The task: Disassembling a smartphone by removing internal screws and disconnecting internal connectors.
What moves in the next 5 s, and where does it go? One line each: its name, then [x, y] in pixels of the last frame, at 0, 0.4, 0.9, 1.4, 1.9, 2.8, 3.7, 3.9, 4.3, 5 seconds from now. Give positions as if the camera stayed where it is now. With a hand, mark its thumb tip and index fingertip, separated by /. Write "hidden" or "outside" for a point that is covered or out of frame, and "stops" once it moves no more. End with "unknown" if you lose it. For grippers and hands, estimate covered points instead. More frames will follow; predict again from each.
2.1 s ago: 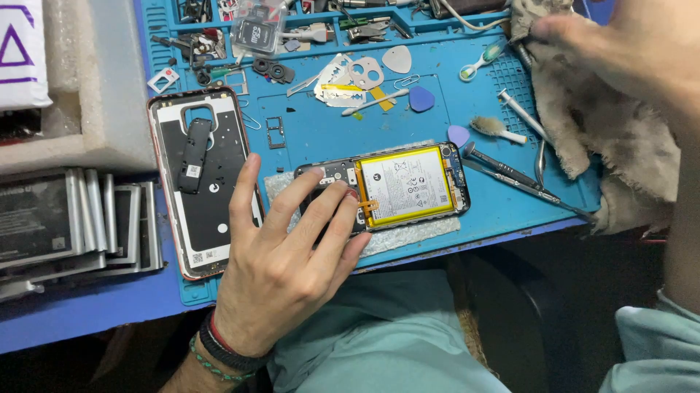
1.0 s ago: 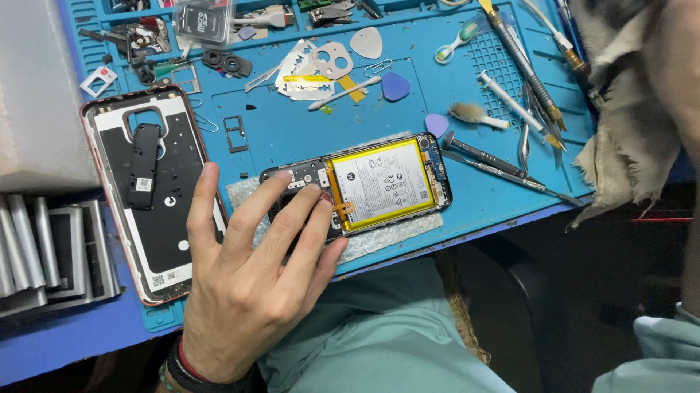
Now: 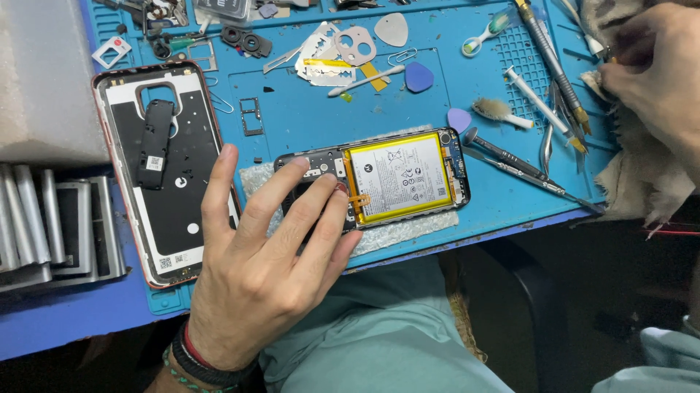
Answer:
black-handled screwdriver with orange collar: [609, 59] [578, 52] [529, 40] [486, 176] [428, 224] [458, 154] [376, 117] stops
slim dark grey precision screwdriver: [509, 158] [509, 158] [509, 158] [509, 158] [509, 158] [509, 158] [509, 158] [502, 139] [476, 183] [365, 205]
left hand: [359, 224]/[336, 201] [357, 227]/[336, 201] [354, 222]/[333, 194] [296, 199]/[301, 214] [292, 207]/[301, 221] [182, 189]/[179, 218] [312, 216]/[302, 183] [267, 213]/[293, 182] [235, 204]/[263, 196] [237, 204]/[257, 201]
right hand: [603, 65]/[615, 39] [613, 53]/[615, 29] [567, 6]/[586, 65] [499, 193]/[514, 144] [441, 234]/[443, 202] [480, 155]/[480, 128] [538, 138]/[543, 114] [521, 146]/[518, 134] [424, 194]/[466, 146] [396, 186]/[414, 171]

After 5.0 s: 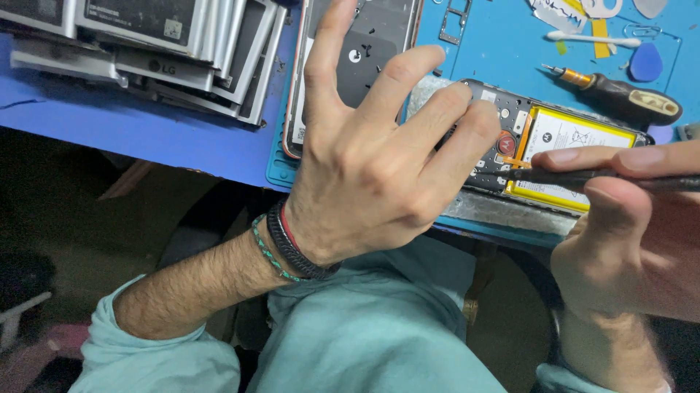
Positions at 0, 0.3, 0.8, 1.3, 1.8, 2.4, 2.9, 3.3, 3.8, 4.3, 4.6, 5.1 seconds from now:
slim dark grey precision screwdriver: [602, 178] [577, 180] [528, 185] [518, 194] [498, 186] [524, 170] [536, 156] [538, 140] [528, 150] [529, 134] [528, 137] [546, 150]
left hand: [477, 109]/[466, 119] [471, 112]/[488, 104] [480, 186]/[512, 79] [537, 244]/[488, 159] [524, 226]/[500, 165] [459, 184]/[489, 125] [458, 122]/[418, 152] [442, 126]/[414, 166] [430, 137]/[404, 171] [424, 147]/[403, 179] [429, 148]/[403, 179] [424, 152]/[403, 188]
right hand: [618, 174]/[626, 168] [541, 169]/[590, 159] [528, 220]/[601, 164] [556, 187]/[540, 141] [508, 156]/[567, 151] [544, 174]/[579, 119] [603, 137]/[632, 90] [620, 139]/[624, 61] [575, 116]/[605, 76] [543, 115]/[602, 54] [544, 130]/[612, 55] [601, 122]/[677, 76]

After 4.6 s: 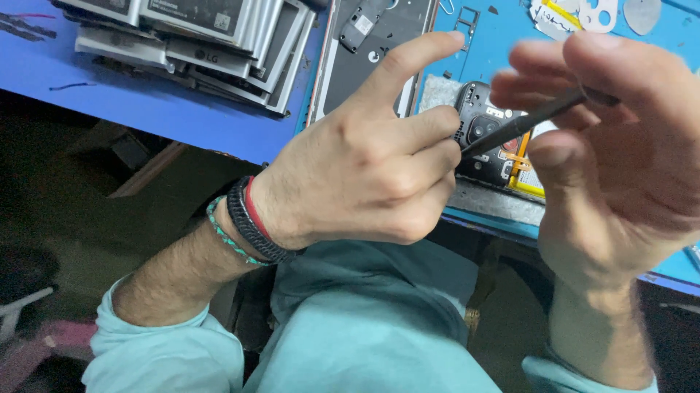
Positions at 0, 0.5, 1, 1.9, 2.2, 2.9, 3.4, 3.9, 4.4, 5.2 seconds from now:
slim dark grey precision screwdriver: [527, 122] [544, 139] [603, 181] [625, 193] [625, 192] [622, 184] [643, 125] [623, 130] [612, 117] [557, 66]
left hand: [439, 136]/[415, 167] [435, 139]/[414, 175] [445, 125]/[425, 168] [481, 155]/[457, 157] [501, 141]/[462, 152] [394, 38]/[384, 57] [475, 186]/[530, 63] [452, 190]/[512, 41] [449, 189]/[523, 29] [496, 129]/[515, 65]
right hand: [542, 120]/[599, 54] [593, 119]/[655, 75] [696, 171]/[682, 140] outside/[685, 149] outside/[682, 149] outside/[675, 138] outside/[677, 100] outside/[683, 112] [693, 102]/[671, 79] [589, 70]/[665, 10]

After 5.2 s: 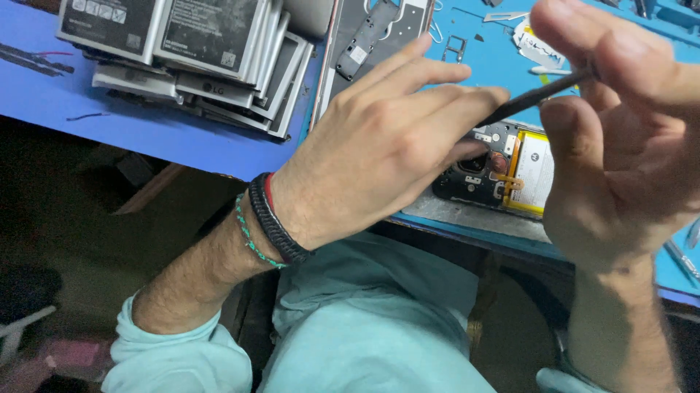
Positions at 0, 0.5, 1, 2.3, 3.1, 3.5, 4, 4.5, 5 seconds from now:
slim dark grey precision screwdriver: [534, 97] [547, 103] [539, 113] [565, 91] [544, 108] [537, 100] [551, 91] [549, 92] [641, 148]
left hand: [483, 151]/[497, 94] [566, 146]/[538, 74] [560, 153]/[537, 92] [457, 95]/[438, 126] [463, 94]/[437, 129] [460, 94]/[435, 131] [452, 98]/[437, 129] [449, 102]/[441, 128] [459, 95]/[432, 120]
right hand: [563, 100]/[623, 52] [557, 85]/[608, 40] [556, 67]/[610, 32] [619, 88]/[632, 7] [568, 61]/[611, 20] [558, 57]/[599, 21] [590, 48]/[618, 11] [557, 55]/[615, 10] outside

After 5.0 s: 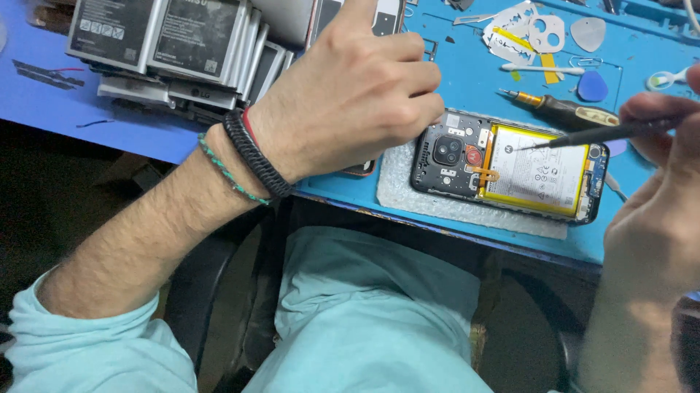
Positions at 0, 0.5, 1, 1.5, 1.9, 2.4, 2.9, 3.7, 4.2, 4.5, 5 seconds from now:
black-handled screwdriver with orange collar: [563, 111] [563, 111] [559, 108] [513, 110] [500, 109] [507, 105] [511, 110] [603, 108] [647, 148] stops
slim dark grey precision screwdriver: [607, 133] [563, 210] [466, 197] [450, 172] [450, 168] [447, 168] [453, 171] [442, 195] [442, 195] [456, 198] [572, 73]
left hand: [424, 89]/[400, 113] [506, 190]/[530, 169] [425, 188]/[443, 181] [410, 157]/[427, 154] [412, 138]/[416, 150] [435, 149]/[416, 132] [440, 142]/[422, 110] [407, 195]/[402, 147] [401, 182]/[422, 162] [387, 98]/[423, 79] [450, 158]/[415, 95]
right hand: [695, 126]/[667, 101] [541, 218]/[599, 167] [571, 124]/[567, 93] [547, 98]/[502, 91] [537, 88]/[483, 93] [536, 85]/[493, 87] [531, 91]/[499, 91] [609, 126]/[602, 92] [475, 184]/[481, 162] [427, 183]/[416, 177] [564, 69]/[576, 64]

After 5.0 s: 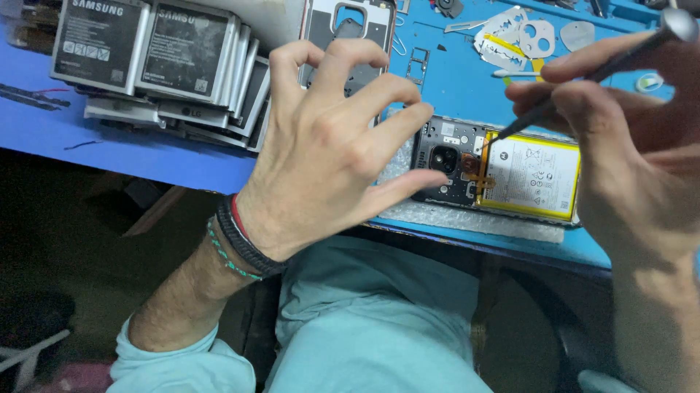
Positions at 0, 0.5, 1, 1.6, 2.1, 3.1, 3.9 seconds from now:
slim dark grey precision screwdriver: [569, 87] [501, 68] [466, 87] [468, 88] [476, 75] [492, 84] [491, 69]
left hand: [449, 171]/[412, 111] [442, 197]/[395, 124] [439, 196]/[412, 115] [440, 199]/[411, 117] [441, 197]/[411, 122] [436, 105]/[415, 107] [434, 117]/[426, 108]
right hand: [561, 82]/[572, 77] [499, 56]/outside [491, 98]/[537, 40] [478, 49]/[516, 20] [497, 28]/[521, 3] [489, 27]/[510, 20] [513, 35]/outside

